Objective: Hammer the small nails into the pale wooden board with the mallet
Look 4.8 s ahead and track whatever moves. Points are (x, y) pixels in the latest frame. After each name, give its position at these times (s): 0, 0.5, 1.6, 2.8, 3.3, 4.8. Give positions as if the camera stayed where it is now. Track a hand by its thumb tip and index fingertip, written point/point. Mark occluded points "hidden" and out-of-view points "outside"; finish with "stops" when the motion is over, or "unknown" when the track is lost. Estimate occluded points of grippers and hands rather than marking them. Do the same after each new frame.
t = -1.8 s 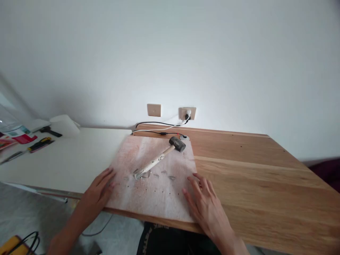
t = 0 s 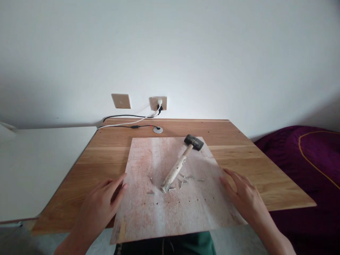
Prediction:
black-headed mallet with pale handle: (184, 155) (184, 156) (205, 170) (190, 175) (189, 175) (172, 174)
small silver nail: (151, 180) hidden (151, 165) (149, 166) (149, 166) hidden
left hand: (124, 186)/(126, 177) (156, 196)/(163, 194) (150, 167)/(153, 167) (148, 168)/(150, 169) (148, 168)/(150, 170) (147, 170)/(150, 155)
right hand: (223, 178)/(221, 172) (181, 150)/(182, 156) (189, 164)/(194, 170) (178, 172)/(179, 175) (178, 172)/(179, 176) (159, 172)/(164, 178)

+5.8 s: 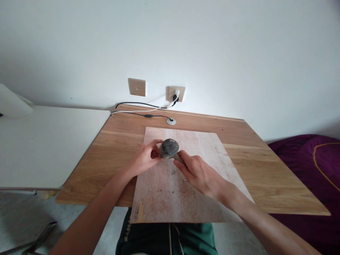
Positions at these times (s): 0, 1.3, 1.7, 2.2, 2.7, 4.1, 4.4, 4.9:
black-headed mallet with pale handle: (188, 164) (187, 166) (187, 166) (187, 166) (190, 163) (187, 166) (185, 166) (196, 163)
right hand: (175, 160)/(179, 166) (177, 162)/(180, 167) (176, 162)/(179, 167) (176, 162)/(178, 167) (179, 159)/(186, 165) (176, 162)/(179, 168) (174, 164)/(178, 169) (184, 159)/(188, 165)

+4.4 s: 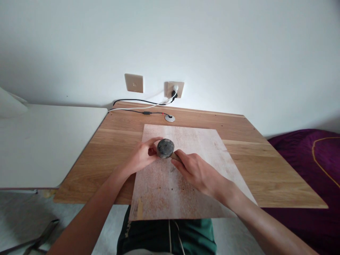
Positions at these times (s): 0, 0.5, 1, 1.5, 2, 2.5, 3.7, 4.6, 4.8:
black-headed mallet with pale handle: (184, 164) (195, 160) (221, 161) (221, 161) (221, 161) (221, 160) (221, 160) (196, 163) (198, 161)
small silver nail: (173, 168) (173, 168) (173, 168) (172, 160) (171, 152) (170, 154) stops
left hand: (159, 155)/(164, 140) (161, 156)/(164, 140) (173, 170)/(173, 166) (174, 171)/(178, 174) (171, 153)/(173, 154) (169, 154)/(170, 155) (167, 155)/(170, 157) (167, 158)/(174, 145) (167, 156)/(174, 144)
right hand: (173, 161)/(177, 167) (182, 156)/(187, 163) (210, 155)/(214, 162) (211, 155)/(214, 162) (211, 156)/(213, 162) (211, 155)/(214, 162) (210, 156)/(213, 162) (188, 161)/(188, 166) (188, 158)/(191, 165)

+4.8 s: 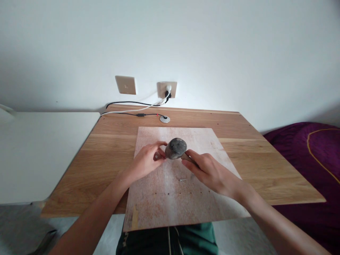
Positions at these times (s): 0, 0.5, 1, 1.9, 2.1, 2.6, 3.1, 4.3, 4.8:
black-headed mallet with pale handle: (193, 163) (193, 163) (194, 164) (192, 164) (190, 165) (190, 167) (191, 166) (192, 167) (216, 163)
right hand: (183, 160)/(186, 167) (183, 160)/(187, 168) (184, 163)/(186, 168) (182, 163)/(185, 168) (181, 163)/(182, 168) (181, 164)/(184, 169) (181, 163)/(183, 169) (180, 164)/(183, 169) (204, 157)/(209, 164)

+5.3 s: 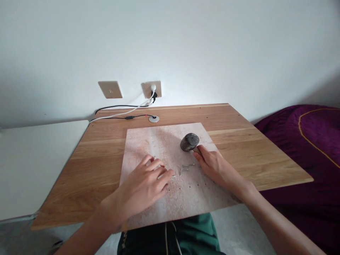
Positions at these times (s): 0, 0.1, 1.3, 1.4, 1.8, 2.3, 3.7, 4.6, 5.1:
small silver nail: (173, 176) (174, 177) (164, 152) (164, 152) (162, 154) stops
left hand: (166, 180)/(172, 177) (167, 179)/(173, 176) (161, 152)/(170, 154) (160, 153)/(170, 152) (160, 156)/(168, 155) (165, 155)/(169, 158) (162, 156)/(167, 157) stops

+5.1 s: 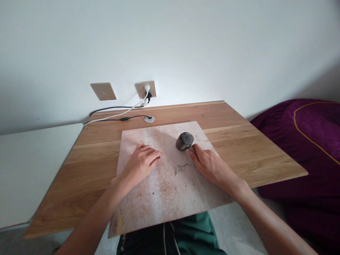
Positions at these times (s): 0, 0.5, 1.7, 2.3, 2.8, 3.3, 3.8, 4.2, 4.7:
black-headed mallet with pale handle: (199, 157) (199, 157) (199, 158) (185, 165) (184, 165) (184, 165) (182, 166) (184, 164) (181, 166)
left hand: (159, 157)/(161, 159) (160, 157)/(159, 159) (159, 157)/(161, 150) (157, 157)/(159, 136) (157, 156)/(159, 138) stops
right hand: (190, 152)/(193, 157) (190, 152)/(192, 157) (190, 153)/(193, 159) (175, 163)/(178, 168) (174, 162)/(176, 167) (174, 163)/(176, 166) (171, 164)/(175, 169) (173, 161)/(176, 167) (171, 164)/(175, 169)

